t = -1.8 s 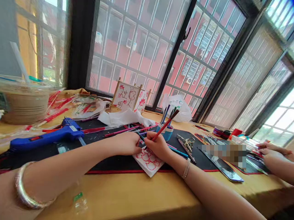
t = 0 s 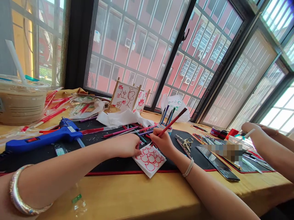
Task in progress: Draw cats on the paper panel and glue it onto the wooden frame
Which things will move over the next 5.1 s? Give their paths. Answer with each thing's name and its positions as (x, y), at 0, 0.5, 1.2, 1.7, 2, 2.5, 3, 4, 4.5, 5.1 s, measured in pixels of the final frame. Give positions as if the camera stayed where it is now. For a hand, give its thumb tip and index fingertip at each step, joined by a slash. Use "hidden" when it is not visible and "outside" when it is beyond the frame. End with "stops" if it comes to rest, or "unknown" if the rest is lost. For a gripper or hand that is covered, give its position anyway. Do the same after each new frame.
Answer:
white paper panel with red cat drawings: (149, 160) (138, 168) (138, 169) (138, 170) (138, 170) (138, 170) stops
red brush pen: (170, 125) (179, 123) (164, 128) (162, 130) (164, 130) (163, 130) (168, 126) (164, 129) stops
left hand: (141, 154)/(136, 153) (134, 152)/(130, 150) (134, 156)/(132, 156) (136, 158)/(131, 156) (136, 158)/(131, 156) (136, 158)/(132, 156) (143, 156)/(136, 154) (144, 158)/(134, 156) stops
right hand: (150, 136)/(157, 140) (161, 126)/(167, 132) (140, 145)/(148, 148) (141, 147)/(149, 150) (140, 147)/(148, 151) (140, 149)/(148, 152) (148, 143)/(156, 145) (145, 146)/(154, 148) stops

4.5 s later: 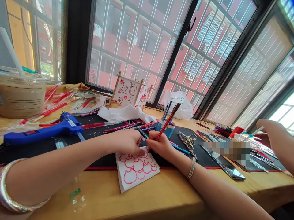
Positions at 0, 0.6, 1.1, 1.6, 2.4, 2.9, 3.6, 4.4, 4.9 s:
white paper panel with red cat drawings: (137, 167) (137, 166) (139, 161) (142, 154) stops
red brush pen: (167, 124) (167, 126) (185, 123) (186, 133) (168, 136) (169, 135) (173, 128) (170, 128) (169, 128)
left hand: (146, 154)/(135, 151) (145, 154)/(135, 152) (132, 148)/(129, 148) (130, 151)/(134, 143) (132, 159)/(129, 154) (133, 158)/(129, 154) (132, 159)/(130, 153) stops
right hand: (146, 141)/(155, 144) (145, 141)/(154, 144) (158, 120)/(160, 128) (150, 126)/(155, 133) (138, 146)/(146, 150) (139, 145)/(148, 149) (146, 137)/(153, 143) (144, 141)/(152, 144) (145, 140)/(152, 143)

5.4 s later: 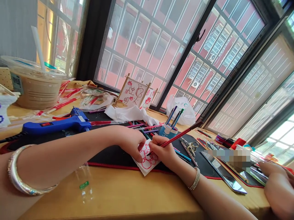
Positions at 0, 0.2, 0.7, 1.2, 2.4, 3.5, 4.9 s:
white paper panel with red cat drawings: (147, 158) (146, 159) (147, 159) (148, 158) (140, 157) (140, 156) (136, 161)
red brush pen: (178, 136) (178, 139) (178, 137) (180, 135) (172, 132) (183, 130) (184, 135)
left hand: (142, 161)/(139, 153) (142, 163)/(138, 154) (142, 162)/(137, 154) (142, 163)/(140, 153) (138, 161)/(137, 151) (140, 149)/(140, 145) (136, 149)/(133, 148)
right hand: (150, 145)/(158, 150) (149, 146)/(158, 151) (149, 148)/(157, 152) (152, 138)/(158, 146) (147, 143)/(155, 147) (156, 128)/(162, 136) (150, 131)/(156, 138)

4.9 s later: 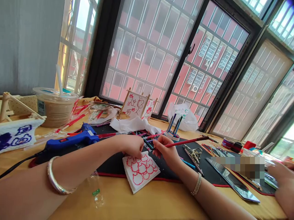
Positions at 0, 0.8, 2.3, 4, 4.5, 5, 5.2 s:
white paper panel with red cat drawings: (141, 170) (141, 171) (140, 172) hidden hidden (147, 163) (147, 164)
red brush pen: (183, 142) (175, 145) (175, 139) (175, 150) (175, 147) (176, 141) (176, 141)
left hand: (140, 158)/(138, 157) (145, 162)/(140, 157) (152, 161)/(145, 154) unknown
right hand: (152, 140)/(158, 147) (149, 154)/(156, 158) (153, 152)/(160, 155) (145, 163)/(154, 166) (145, 163)/(155, 167) (149, 157)/(157, 161) (151, 153)/(159, 158)

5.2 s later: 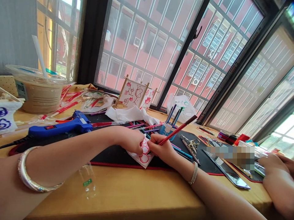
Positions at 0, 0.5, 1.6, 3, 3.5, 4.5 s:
red brush pen: (175, 132) (174, 133) (181, 130) (172, 129) (175, 133) (174, 131)
left hand: (142, 153)/(138, 151) (143, 155)/(138, 153) (140, 151)/(142, 148) stops
right hand: (148, 144)/(156, 148) (148, 145)/(155, 149) (153, 135)/(161, 141) (150, 142)/(157, 145) (147, 142)/(155, 147) (147, 142)/(155, 147)

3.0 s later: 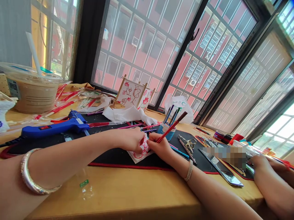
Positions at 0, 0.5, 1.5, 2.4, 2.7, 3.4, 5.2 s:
white paper panel with red cat drawings: (141, 149) (140, 150) (140, 150) (135, 151) (143, 145) (134, 156) hidden
red brush pen: (170, 129) (173, 133) (172, 131) (173, 131) (187, 128) (172, 131) (173, 138)
left hand: (142, 152)/(141, 145) (140, 154)/(140, 147) (141, 151)/(140, 146) (131, 145)/(140, 146) (140, 140)/(148, 139) (140, 156)/(140, 149) unknown
right hand: (148, 143)/(155, 146) (144, 142)/(153, 147) (144, 142)/(153, 147) (143, 138)/(151, 143) (160, 127)/(165, 134) (146, 142)/(154, 146) (141, 147)/(150, 151)

